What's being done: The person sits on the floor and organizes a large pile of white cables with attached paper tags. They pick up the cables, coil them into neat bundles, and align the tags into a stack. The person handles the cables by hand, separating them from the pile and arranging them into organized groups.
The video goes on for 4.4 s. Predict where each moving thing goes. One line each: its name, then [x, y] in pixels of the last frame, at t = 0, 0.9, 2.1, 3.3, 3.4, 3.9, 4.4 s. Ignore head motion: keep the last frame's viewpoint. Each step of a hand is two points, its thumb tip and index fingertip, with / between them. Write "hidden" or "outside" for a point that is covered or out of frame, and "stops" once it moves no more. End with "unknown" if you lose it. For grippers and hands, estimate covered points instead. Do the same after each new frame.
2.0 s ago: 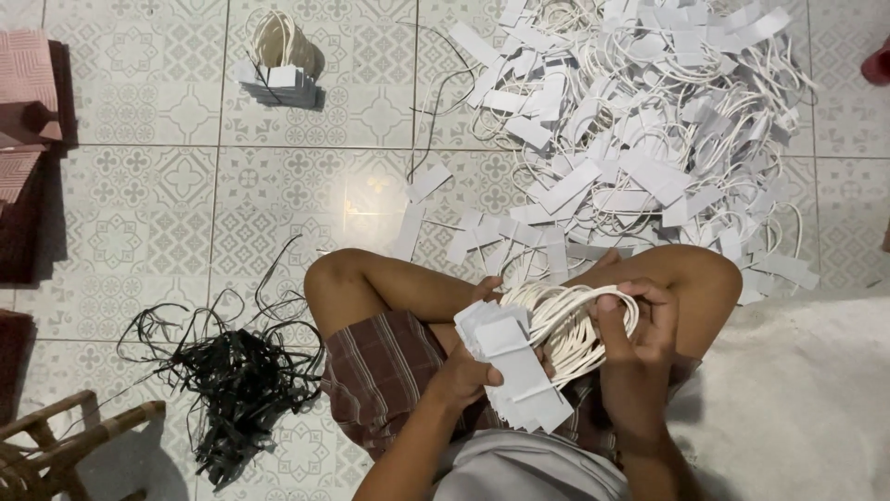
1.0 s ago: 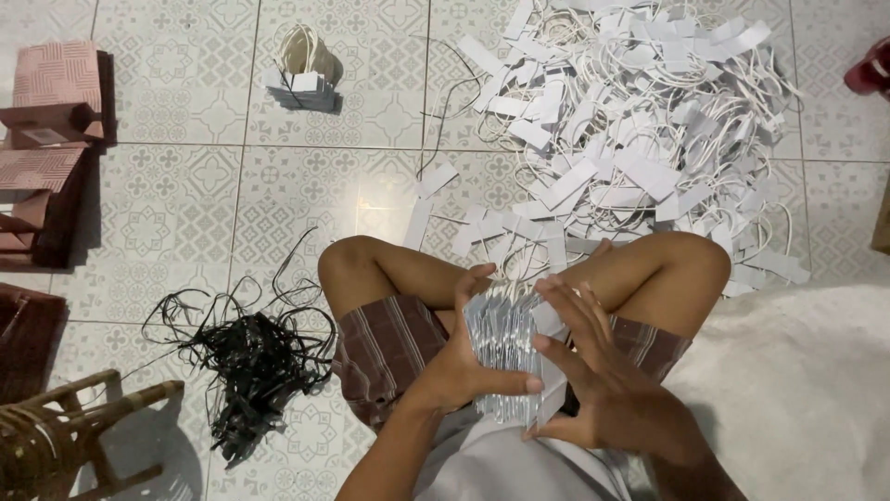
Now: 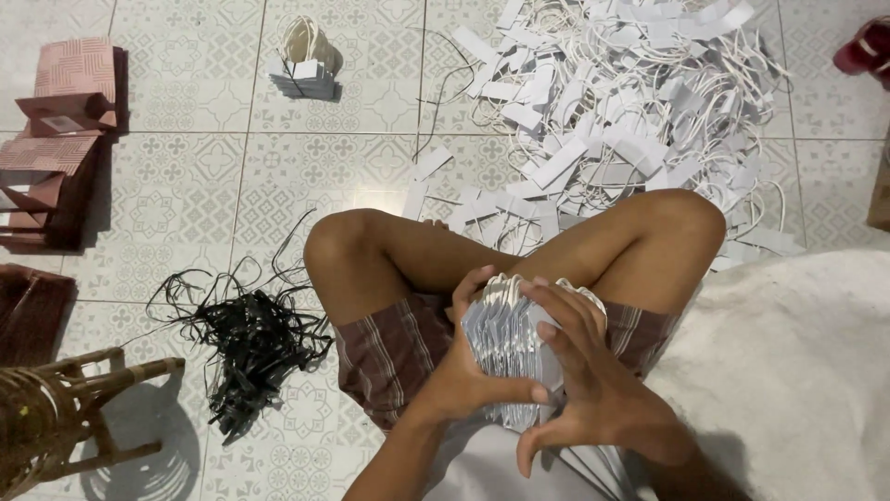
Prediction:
thick stack of white tagged cord loops: [512, 345] [496, 270] [476, 234] [463, 227] [457, 224] [416, 154] [430, 152]
left hand: [542, 392]/[493, 271] [522, 309]/[496, 210] [490, 257]/[475, 173] [473, 248]/[466, 182] [467, 236]/[460, 179] [405, 154]/[415, 149] [414, 158]/[413, 112]
right hand: [514, 475]/[540, 329] [494, 340]/[492, 256] [474, 313]/[465, 227] [460, 238]/[446, 204] [457, 302]/[446, 208] [553, 176]/[547, 165] [535, 182]/[538, 177]

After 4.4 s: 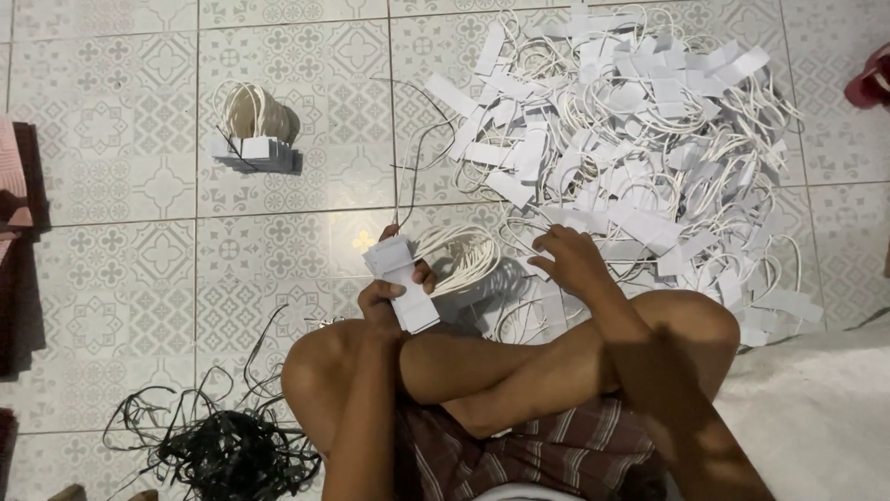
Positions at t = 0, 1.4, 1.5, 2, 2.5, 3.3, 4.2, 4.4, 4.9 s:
bunch of white tagged cord loops: hidden [555, 249] [563, 240] [577, 215] [584, 219] [622, 221] [643, 251] [636, 249] [613, 254]
left hand: [400, 288]/[393, 226] [404, 280]/[418, 257] [400, 279]/[418, 257] [411, 280]/[427, 262] [418, 280]/[432, 260] [415, 284]/[423, 244] [423, 291]/[409, 240] [423, 291]/[408, 239] [425, 286]/[407, 232]
right hand: [534, 260]/[536, 251] [548, 228]/[550, 225] [566, 216]/[569, 216] [590, 199]/[602, 193] [599, 201]/[603, 196] [659, 205]/[664, 199] [729, 213]/[720, 202] [690, 200]/[695, 200] [653, 202]/[650, 209]

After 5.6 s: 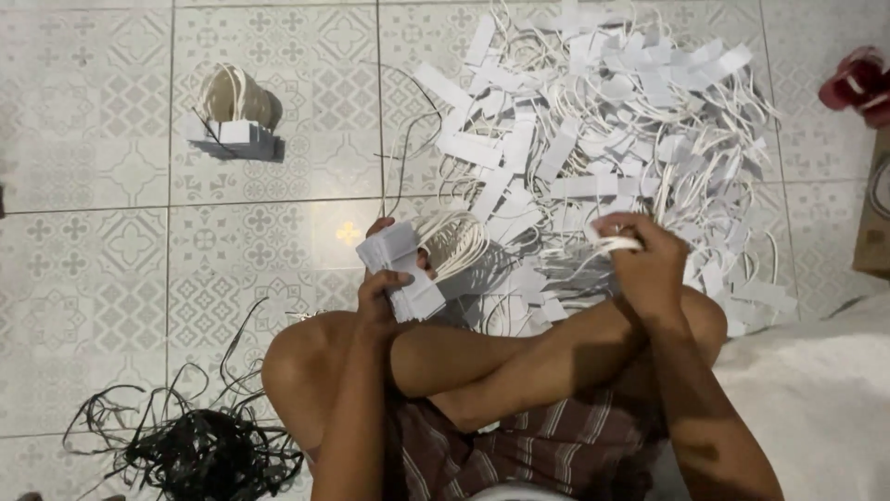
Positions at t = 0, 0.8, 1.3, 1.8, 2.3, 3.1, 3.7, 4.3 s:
thick stack of white tagged cord loops: [413, 262] [427, 260] [414, 252] [414, 254] [436, 267] [411, 249] [383, 247] [410, 249]
bunch of white tagged cord loops: [577, 262] [534, 279] [534, 249] [502, 260] [507, 275] [493, 261] [561, 259] [548, 252]
left hand: [403, 280]/[383, 222] [445, 287]/[405, 224] [432, 266]/[390, 227] [440, 268]/[394, 231] [454, 293]/[426, 231] [431, 257]/[384, 226] [396, 251]/[360, 234] [434, 252]/[386, 222]
right hand: [606, 227]/[601, 219] [584, 210]/[583, 211] [597, 195]/[599, 195] [555, 221]/[549, 222] [570, 227]/[547, 218] [541, 228]/[522, 234] [626, 204]/[609, 211] [612, 211]/[595, 217]

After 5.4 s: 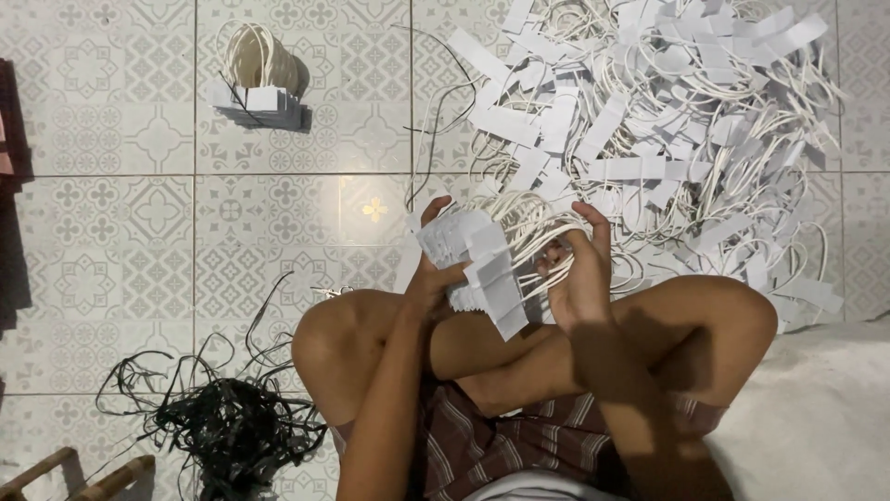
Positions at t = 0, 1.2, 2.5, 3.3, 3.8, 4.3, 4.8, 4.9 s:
thick stack of white tagged cord loops: [466, 250] [459, 250] [466, 249] [482, 253] [491, 267] [497, 287] [491, 291] [491, 268]
bunch of white tagged cord loops: [512, 264] [494, 237] hidden hidden hidden hidden hidden hidden
left hand: [476, 267]/[446, 199] [473, 250]/[442, 203] [485, 268]/[451, 203] [506, 296]/[477, 212] [510, 297]/[483, 226] [507, 309]/[496, 236] [502, 308]/[492, 235] [509, 291]/[482, 223]
right hand: [565, 237]/[580, 210] [471, 267]/[498, 223] [486, 277]/[492, 247] [483, 281]/[517, 239] [481, 260]/[482, 235] [484, 272]/[483, 248] [472, 265]/[476, 248] [493, 264]/[484, 224]

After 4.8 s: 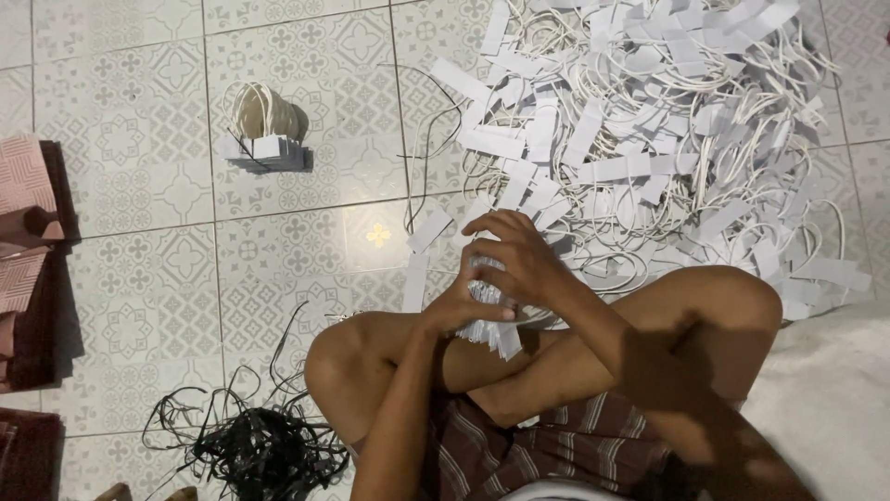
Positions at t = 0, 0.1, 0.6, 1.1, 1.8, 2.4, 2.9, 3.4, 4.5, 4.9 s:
thick stack of white tagged cord loops: [489, 299] [485, 277] [413, 252] [413, 252] [400, 252] [405, 254] [407, 255] [409, 252] [415, 252] [418, 250]
small bunch of white tagged cord loops: hidden hidden hidden hidden hidden [534, 228] [573, 200] [556, 246] [535, 254] [557, 243]
left hand: [503, 315]/[487, 246] [506, 297]/[475, 235] [418, 245]/[367, 250] [423, 245]/[374, 247] [416, 243]/[363, 252] [419, 245]/[369, 254] [421, 245]/[368, 250] [425, 244]/[373, 253] [435, 240]/[381, 237] [436, 237]/[382, 236]
right hand: [465, 276]/[470, 260] [483, 273]/[475, 236] [561, 232]/[556, 218] [564, 275]/[547, 260] [565, 272]/[551, 261] [561, 223]/[553, 219] [626, 193]/[617, 192] [604, 195]/[596, 198] [537, 253]/[535, 250] [572, 220]/[566, 209]

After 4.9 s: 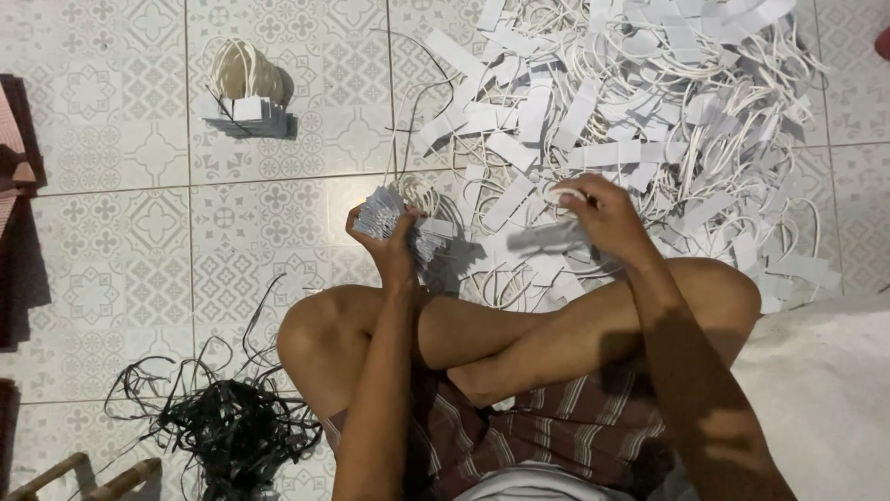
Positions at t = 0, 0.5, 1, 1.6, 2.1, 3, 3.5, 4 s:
thick stack of white tagged cord loops: [403, 221] [400, 222] [401, 223] [405, 219] [405, 220] [452, 242] stops
small bunch of white tagged cord loops: [545, 223] [534, 234] [534, 234] [558, 185] [554, 186] [469, 193] [478, 193] [486, 214]
left hand: [422, 209]/[366, 205] [419, 214]/[364, 209] [420, 214]/[365, 206] [417, 213]/[367, 205] [418, 214]/[371, 205] [458, 235]/[425, 198] [474, 252]/[432, 202] [474, 244]/[430, 201]
right hand: [561, 199]/[555, 188] [551, 222]/[546, 219] [547, 230]/[546, 223] [596, 175]/[590, 170] [616, 179]/[596, 178] [526, 199]/[506, 185] [453, 219]/[488, 171] [486, 245]/[490, 182]

